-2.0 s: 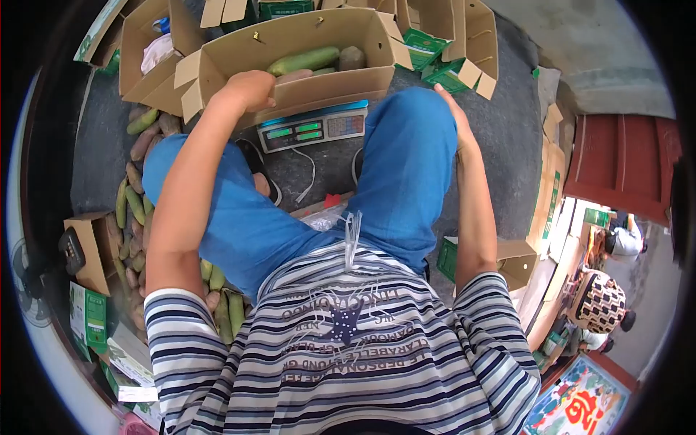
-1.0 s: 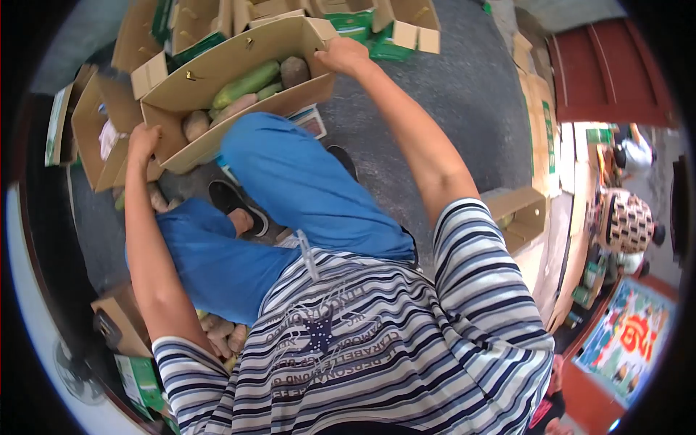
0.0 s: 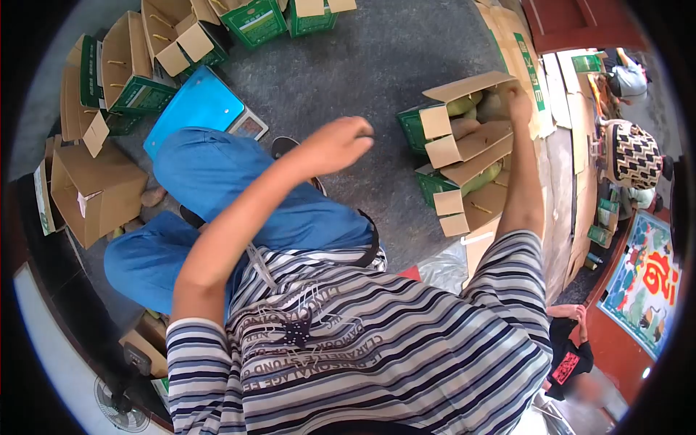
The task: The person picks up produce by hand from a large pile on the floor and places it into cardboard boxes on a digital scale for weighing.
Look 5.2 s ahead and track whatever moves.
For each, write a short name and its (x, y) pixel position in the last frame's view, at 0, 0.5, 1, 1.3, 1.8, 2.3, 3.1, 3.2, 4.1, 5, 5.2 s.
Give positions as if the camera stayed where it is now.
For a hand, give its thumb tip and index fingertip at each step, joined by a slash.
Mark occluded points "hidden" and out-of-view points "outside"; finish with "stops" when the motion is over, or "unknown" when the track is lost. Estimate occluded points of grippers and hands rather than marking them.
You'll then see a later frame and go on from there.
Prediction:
cardboard produce box with green print: (462, 117) (421, 113) stops
cardboard produce box with green print: (318, 13) (318, 13) outside (314, 26) (324, 77) (181, 54) (111, 187) (114, 186) (146, 139) (151, 127) (152, 127)
left hand: (369, 143)/(368, 132) (188, 128)/(180, 109) (195, 125)/(191, 109) (195, 124)/(190, 110) (183, 140)/(177, 127) (69, 197)/(65, 192) (62, 201)/(65, 195) (80, 185)/(79, 181) (108, 178)/(92, 180) (107, 183)/(106, 182) (110, 181)/(107, 180)
right hand: (511, 90)/(509, 86) (337, 26)/(331, 19) (314, 8)/(311, 8) (350, 89)/(344, 89) (308, 102)/(325, 91) (270, 105)/(269, 92) (143, 140)/(144, 127) (150, 136)/(152, 123) (169, 142)/(166, 136) stops

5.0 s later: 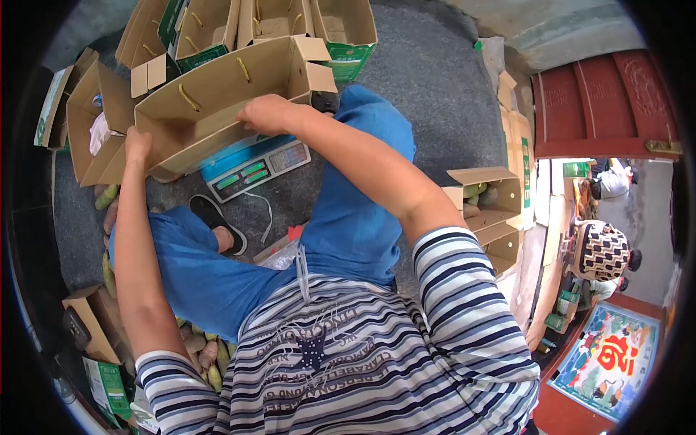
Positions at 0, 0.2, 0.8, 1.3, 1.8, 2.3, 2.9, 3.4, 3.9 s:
cardboard produce box with green print: (226, 103) (227, 104) (229, 105) (227, 110) (219, 108) (205, 115) (188, 129) (190, 132) (202, 114)
left hand: (143, 131)/(140, 130) (148, 131)/(143, 128) (148, 119)/(127, 116) (154, 105)/(156, 64) (93, 242)/(75, 234) (180, 291)/(167, 288) (230, 327)/(219, 329) (194, 344)/(184, 341) (187, 313)/(178, 315)
right hand: (249, 129)/(245, 124) (248, 133)/(246, 126) (239, 135)/(238, 116) (254, 63)/(254, 57) (288, 26)/(296, 4) (255, 60)/(261, 37) (248, 124)/(234, 116) stops

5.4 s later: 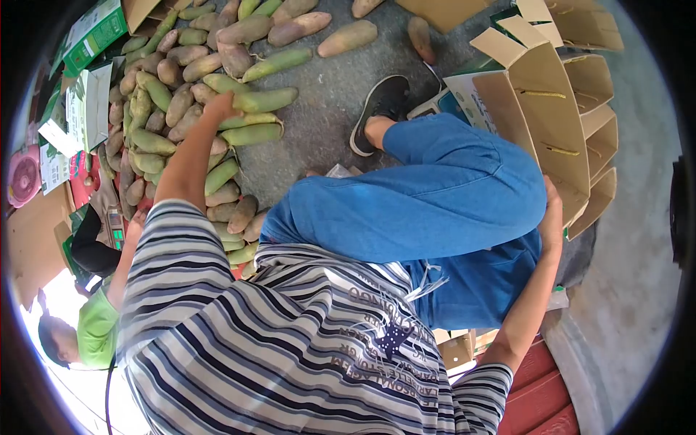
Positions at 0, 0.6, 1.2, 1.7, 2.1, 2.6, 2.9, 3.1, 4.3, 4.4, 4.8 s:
cardboard produce box with green print: (533, 120) (543, 132) (537, 133) (533, 119) (531, 119) (533, 119) (534, 118) (535, 119) (532, 124) (537, 121) (542, 129)
long green radish: (263, 100) (316, 91) hidden hidden hidden hidden hidden hidden hidden hidden hidden
long green radish: (252, 134) (252, 134) (252, 134) (242, 137) (245, 135) (317, 113) (331, 67) (447, 34) hidden hidden hidden
green radish with thin root: (249, 120) (249, 120) (249, 120) (249, 120) (234, 120) (284, 105) (284, 105) (284, 105) (315, 94) (315, 92) (369, 34)
left hand: (238, 112)/(231, 93) (318, 114)/(310, 118) (454, 114)/(453, 81) (263, 140)/(274, 121) (266, 143)/(283, 125) (340, 124)/(345, 98) (344, 83)/(324, 47) (470, 47)/outside (303, 116)/(286, 99) (309, 117)/(292, 104) (369, 80)/(359, 56)

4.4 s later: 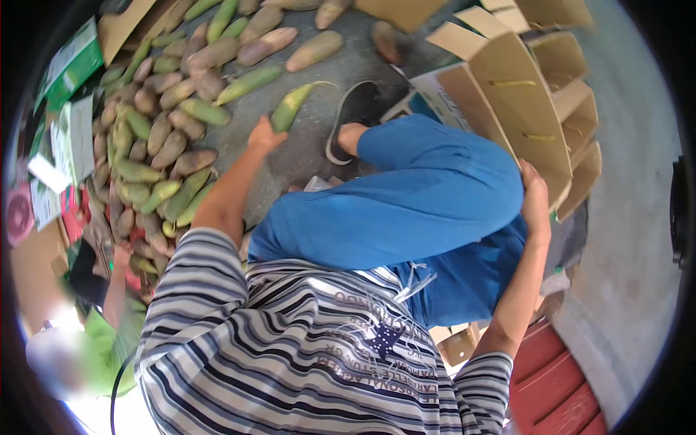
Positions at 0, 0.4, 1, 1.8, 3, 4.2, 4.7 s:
green radish with thin root: (289, 108) (331, 45) hidden hidden hidden hidden hidden
large dark green radish: (186, 194) (186, 194) (186, 194) (186, 194) (186, 194) (333, 90) (525, 136)
left hand: (285, 133)/(267, 122) (332, 90)/(321, 68) (356, 117)/(355, 94) (187, 185)/(185, 176) (328, 126)/(321, 107) (312, 143)/(292, 112) (377, 110)/(374, 78)

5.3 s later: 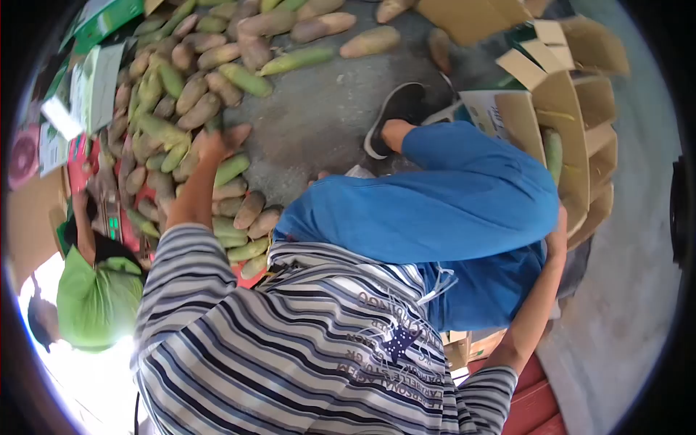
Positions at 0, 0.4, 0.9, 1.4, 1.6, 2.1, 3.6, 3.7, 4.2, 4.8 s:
cardboard produce box with green print: (544, 139) (565, 168) (573, 194) (569, 210) (555, 214) (561, 238) (590, 215) (590, 216) (571, 227) (563, 234)
large dark green radish: (552, 156) (552, 156) (552, 156) (552, 156) hidden hidden (513, 97) (515, 91) stops
purplish-brown radish: (233, 137) (248, 138) (571, 158) hidden hidden hidden hidden hidden hidden hidden
left hand: (230, 147)/(217, 132) (246, 147)/(227, 144) (499, 117)/(502, 76) (596, 197)/(610, 171) (603, 225)/(612, 201) (546, 174)/(555, 154) (526, 198)/(544, 191) (526, 196)/(546, 190) (535, 178)/(552, 166) (530, 174)/(546, 164)
right hand: (546, 202)/(543, 187) (540, 209)/(545, 196) (536, 200)/(542, 196) (538, 197)/(543, 193) (533, 195)/(538, 192) (539, 196)/(546, 195) (555, 148)/(572, 139) (559, 160)/(572, 152) (550, 257)/(556, 248) (550, 259)/(552, 261)

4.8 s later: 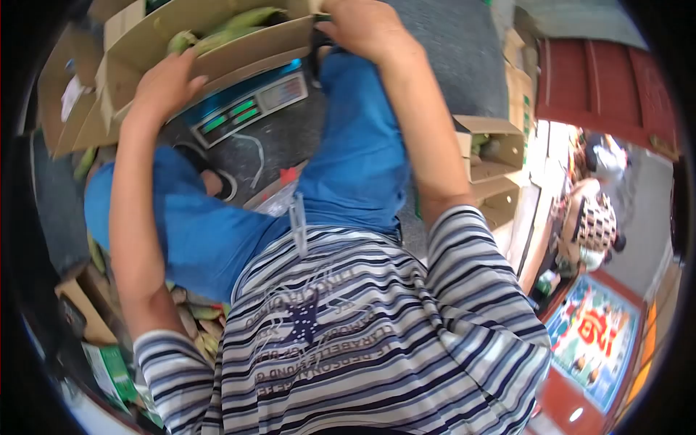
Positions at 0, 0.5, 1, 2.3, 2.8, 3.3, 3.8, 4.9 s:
cardboard produce box with green print: (212, 57) (230, 41) (223, 40) (379, 12) (485, 80) (496, 78) (488, 75) (488, 75)
cardboard produce box with green print: outside outside outside outside outside outside outside (373, 21)
left hand: (197, 78)/(192, 53) (201, 78)/(197, 50) (201, 79)/(194, 56) (228, 27)/(222, 35) (420, 53)/(412, 55) (270, 56)/(267, 52) (189, 85)/(191, 76) (195, 90)/(190, 78)
right hand: (326, 23)/(337, 16) (377, 40)/(376, 23) (411, 110)/(414, 86) (419, 21)/(421, 23) (534, 79)/(537, 82) (434, 80)/(434, 73) (414, 26)/(413, 21) (366, 50)/(374, 46)

